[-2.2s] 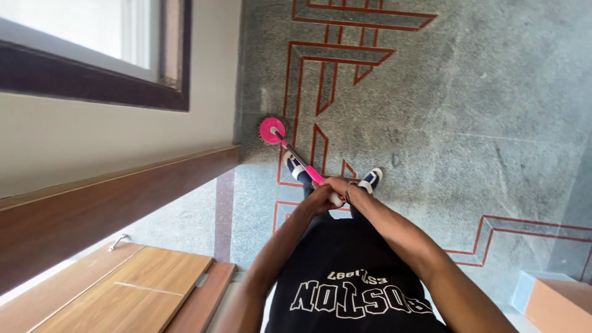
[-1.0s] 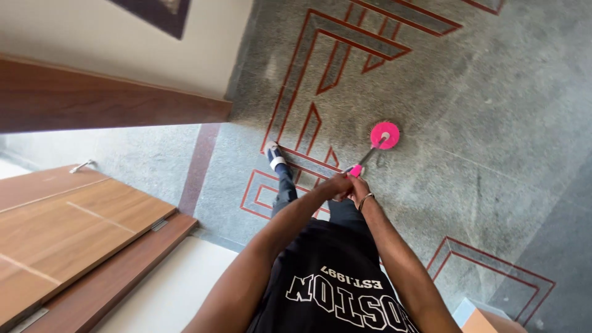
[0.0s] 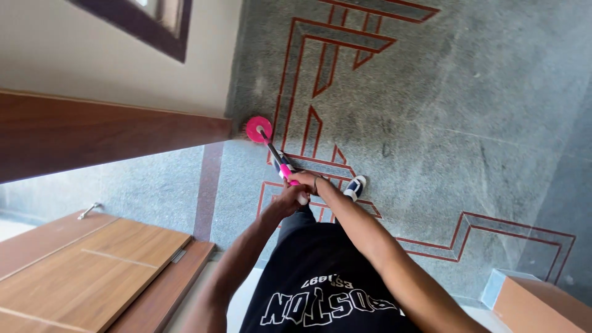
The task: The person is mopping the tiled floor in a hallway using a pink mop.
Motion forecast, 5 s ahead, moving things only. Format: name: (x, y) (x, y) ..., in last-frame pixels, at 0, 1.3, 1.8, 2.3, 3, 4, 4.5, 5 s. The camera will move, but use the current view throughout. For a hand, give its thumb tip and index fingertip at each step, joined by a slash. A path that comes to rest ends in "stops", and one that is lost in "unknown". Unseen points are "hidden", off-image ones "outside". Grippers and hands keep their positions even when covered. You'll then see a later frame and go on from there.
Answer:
pink spin mop: (273, 152) (402, 183) (342, 167) (278, 156) (294, 150) (277, 123) (295, 18) outside
left hand: (307, 186)/(300, 179) (389, 214)/(386, 218) (334, 196)/(332, 199) (294, 183)/(291, 178) (317, 163)/(322, 165) (302, 130)/(311, 128) outside/(317, 10) outside
right hand: (286, 180)/(286, 183) (376, 199)/(370, 204) (323, 190)/(326, 192) (294, 184)/(291, 184) (323, 173)/(323, 181) (301, 137)/(308, 140) (330, 6)/(323, 16) outside

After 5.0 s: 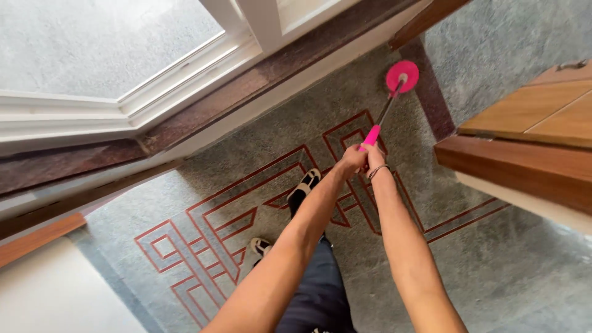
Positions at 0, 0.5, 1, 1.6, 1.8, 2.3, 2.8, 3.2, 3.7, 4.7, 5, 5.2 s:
pink spin mop: (387, 107) (342, 136) (222, 225) (221, 241) (236, 232) (366, 171) (387, 161) (321, 213) (258, 273) (407, 213) (417, 198) (409, 201)
left hand: (368, 151)/(364, 146) (337, 179)/(341, 175) (234, 266)/(240, 268) (255, 283)/(241, 266) (281, 274)/(266, 256) (402, 229)/(384, 205) (388, 209)/(385, 201) (338, 268)/(326, 258) (299, 302)/(296, 296) (436, 257)/(434, 267) (434, 252)/(425, 252) (418, 260)/(419, 251)
right hand: (364, 141)/(366, 138) (330, 172)/(332, 175) (233, 260)/(239, 255) (241, 265)/(245, 255) (260, 257)/(260, 250) (380, 206)/(378, 203) (375, 188)/(375, 190) (323, 245)/(328, 236) (285, 290)/(288, 282) (427, 252)/(423, 241) (414, 230)/(410, 229) (392, 239)/(399, 231)

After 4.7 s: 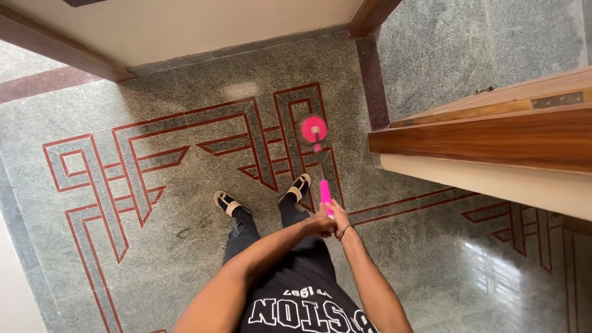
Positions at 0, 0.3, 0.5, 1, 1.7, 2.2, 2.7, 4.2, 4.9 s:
pink spin mop: (320, 162) (334, 157) (326, 156) (260, 189) (185, 241) (269, 212) (342, 201) (196, 265) (291, 237)
left hand: (334, 204)/(332, 220) (335, 204)/(328, 207) (319, 210)/(323, 204) (247, 233)/(254, 237) (230, 260)/(226, 257) (323, 248)/(315, 249) (372, 256)/(372, 259) (236, 264)/(240, 262) (333, 255)/(320, 255)
right hand: (328, 202)/(329, 197) (325, 190)/(324, 192) (304, 193)/(313, 190) (247, 229)/(255, 223) (224, 259)/(227, 244) (302, 246)/(300, 240) (352, 230)/(348, 227) (219, 287)/(224, 289) (325, 250)/(319, 261)

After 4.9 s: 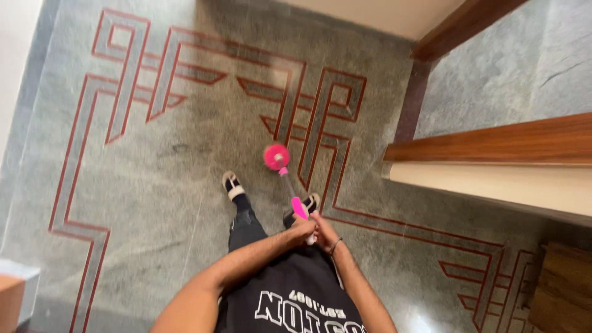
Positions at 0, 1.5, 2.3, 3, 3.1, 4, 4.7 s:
pink spin mop: (289, 186) (190, 198) (306, 225) (317, 231) (309, 232) (200, 235) (301, 271)
left hand: (319, 218)/(307, 215) (207, 220)/(205, 218) (337, 249)/(320, 244) (322, 252)/(324, 253) (308, 253)/(309, 252) (223, 254)/(224, 251) (315, 318)/(300, 291)
right hand: (314, 213)/(301, 223) (194, 225)/(195, 229) (323, 247)/(309, 254) (322, 251)/(314, 256) (309, 249)/(299, 258) (211, 259)/(214, 265) (310, 308)/(298, 309)

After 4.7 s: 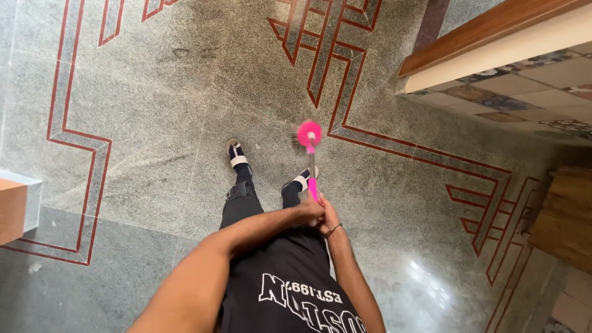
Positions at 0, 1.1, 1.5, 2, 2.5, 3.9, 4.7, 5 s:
pink spin mop: (312, 163) (220, 163) (237, 164) (307, 175) (339, 181) (320, 97) (330, 113) (339, 122)
left hand: (324, 209)/(309, 188) (224, 183)/(230, 186) (258, 187)/(265, 187) (318, 205)/(318, 208) (329, 208)/(328, 212) (311, 136)/(312, 134) (327, 148)/(326, 152) (343, 164)/(344, 166)
right hand: (321, 193)/(308, 195) (212, 182)/(213, 187) (250, 179)/(246, 187) (318, 191)/(306, 193) (326, 197)/(320, 201) (305, 129)/(301, 133) (315, 139)/(316, 147) (333, 151)/(332, 160)

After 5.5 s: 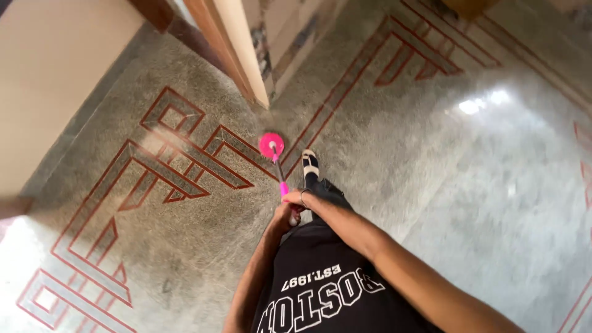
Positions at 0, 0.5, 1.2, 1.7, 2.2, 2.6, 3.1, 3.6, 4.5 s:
pink spin mop: (279, 170) (275, 206) (319, 239) (333, 265) (285, 300) outside (239, 318) (323, 253) outside
left hand: (294, 199)/(297, 203) (269, 246)/(268, 248) (327, 290)/(324, 291) (351, 281)/(359, 288) (306, 316)/(308, 318) outside (282, 319)/(263, 311) (354, 268)/(350, 259) outside
right hand: (282, 200)/(286, 205) (328, 215)/(325, 215) (325, 260)/(322, 257) (336, 279)/(335, 287) (300, 309)/(306, 315) outside (269, 324)/(272, 330) (342, 283)/(339, 289) outside

